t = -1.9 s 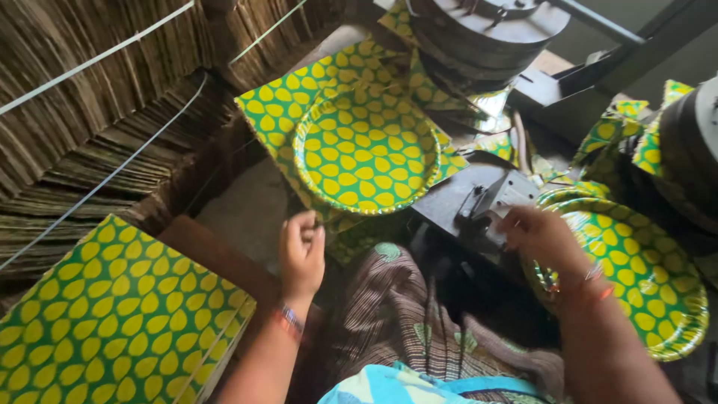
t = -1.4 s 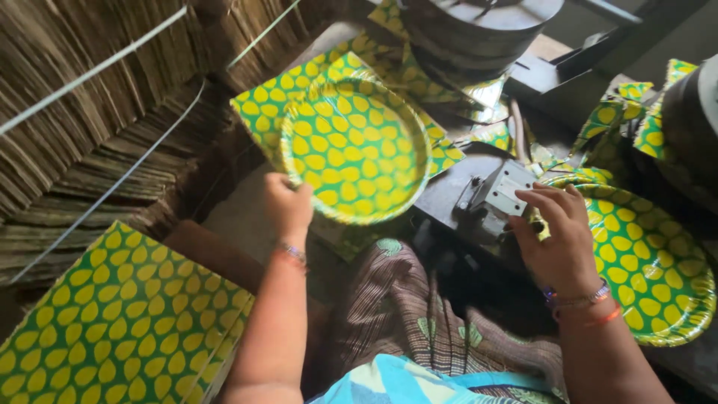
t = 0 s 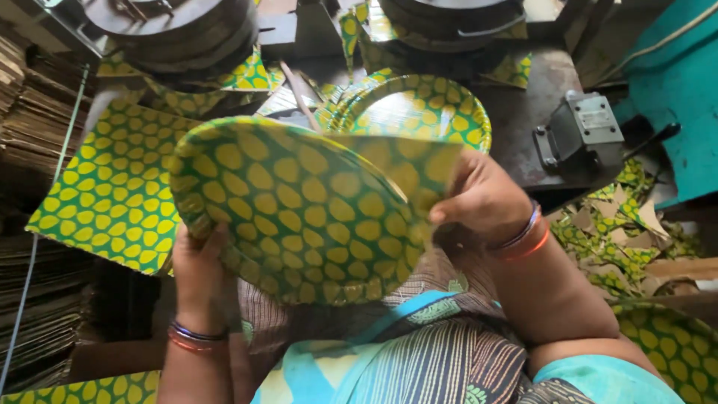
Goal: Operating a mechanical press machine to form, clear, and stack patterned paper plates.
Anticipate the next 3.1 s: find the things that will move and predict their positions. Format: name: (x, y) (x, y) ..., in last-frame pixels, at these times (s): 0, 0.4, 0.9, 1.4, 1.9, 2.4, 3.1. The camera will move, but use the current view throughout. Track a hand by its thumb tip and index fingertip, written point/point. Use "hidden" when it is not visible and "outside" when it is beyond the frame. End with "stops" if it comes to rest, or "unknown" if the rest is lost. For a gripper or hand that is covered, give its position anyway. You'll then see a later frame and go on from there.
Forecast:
green and yellow paper plate: (298, 211) (304, 207) (317, 214) (331, 227) (348, 201) (416, 131) (402, 124)
stack of patterned paper plates: (415, 112) (415, 112) (415, 112) (415, 112) (415, 112) (415, 112) (403, 138)
triangular corner offcut: (417, 168) (428, 162) (441, 158) (439, 156) (595, 126) hidden hidden
left hand: (224, 225)/(218, 207) (222, 230)/(216, 214) (229, 226)/(225, 208) (251, 240)/(250, 226) (257, 230)/(247, 203) (373, 170)/(338, 156) (357, 170)/(340, 159)
right hand: (431, 217)/(410, 174) (436, 219)/(423, 182) (452, 162)/(442, 146) (454, 153)/(442, 144) (620, 126)/(622, 118) unknown

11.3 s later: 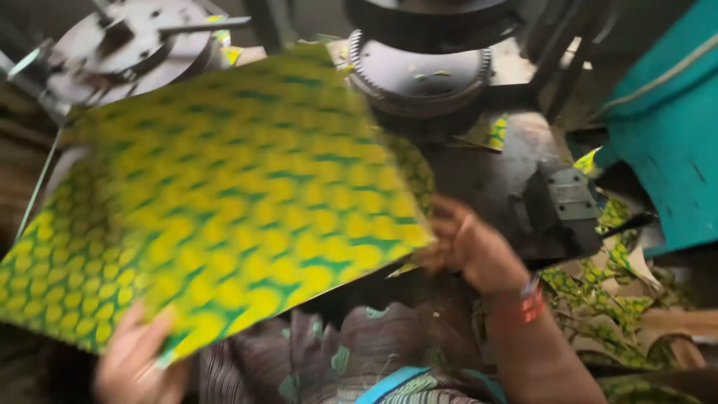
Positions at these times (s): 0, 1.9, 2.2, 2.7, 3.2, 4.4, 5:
leaf-patterned paper sheet: (252, 196) (403, 80) (403, 80) (403, 80) (403, 80) (403, 80) hidden
black-knobbed valve lever: (630, 224) (630, 224) (609, 214) (596, 223) (598, 212) (605, 220) (597, 231)
right hand: (460, 221)/(439, 196) (528, 96)/(555, 78) (635, 162)/(642, 157) (631, 226)/(621, 221) (626, 217)/(623, 214) (634, 223)/(636, 220) (632, 221)/(635, 218)

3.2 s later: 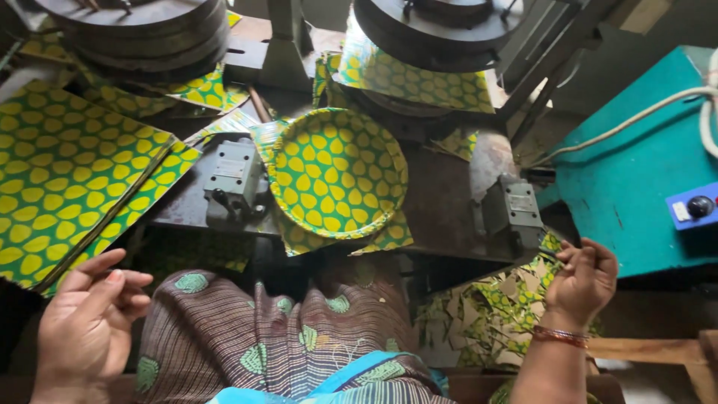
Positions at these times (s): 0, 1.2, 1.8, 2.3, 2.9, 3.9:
black-knobbed valve lever: (561, 241) (567, 250) (559, 258) (562, 256) (569, 229) hidden
left hand: (116, 275)/(120, 257) (111, 272)/(117, 260) (108, 272)/(115, 262) (107, 273)/(110, 263) (110, 280)/(115, 267) (187, 337)/(184, 330)
right hand: (590, 247)/(588, 244) (596, 254)/(598, 251) (595, 251)/(598, 249) (598, 250)/(601, 246) (590, 205)/(589, 207) (370, 93)/(366, 102)

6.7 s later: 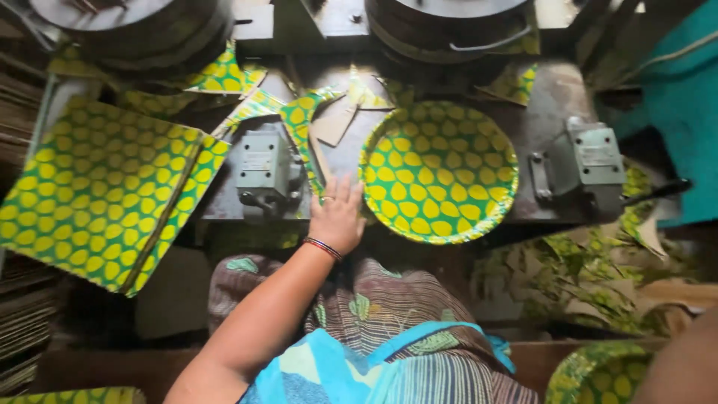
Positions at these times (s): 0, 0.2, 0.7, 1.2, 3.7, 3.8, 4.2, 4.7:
long curved paper offcut: (303, 132) (304, 137) (311, 159) (333, 180) hidden hidden hidden hidden
wooden stick: (317, 151) (317, 151) (317, 151) (324, 148) (360, 12) outside outside (338, 80)
left hand: (362, 220)/(360, 180) (347, 206)/(356, 185) (330, 237)/(317, 226) (334, 247)/(332, 237) unknown

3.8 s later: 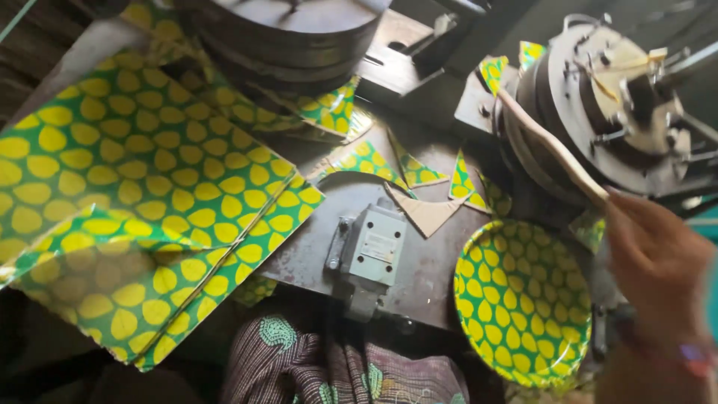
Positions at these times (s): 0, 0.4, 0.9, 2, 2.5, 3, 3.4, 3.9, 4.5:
long curved paper offcut: hidden hidden hidden (28, 282) (53, 286) (63, 262) (38, 296) (61, 283) (46, 283)
wooden stick: (552, 146) (493, 68) (444, 176) (419, 161) stops
stack of leaf-patterned sheets: (151, 196) (151, 196) (151, 196) (77, 276) (99, 270) (105, 260) (85, 294) (103, 291) (99, 290)
bunch of patterned paper scraps: (252, 112) (252, 112) (252, 112) (216, 142) (239, 142) (251, 124) (301, 140) (308, 127) (318, 168)
right hand: (609, 213)/(612, 197) (493, 101)/(498, 99) (439, 260)/(455, 232) (248, 158)/(247, 162) (188, 120)/(180, 105) (191, 124)/(194, 97) (289, 213)/(269, 169) (216, 111)/(226, 72) (301, 228)/(275, 192)

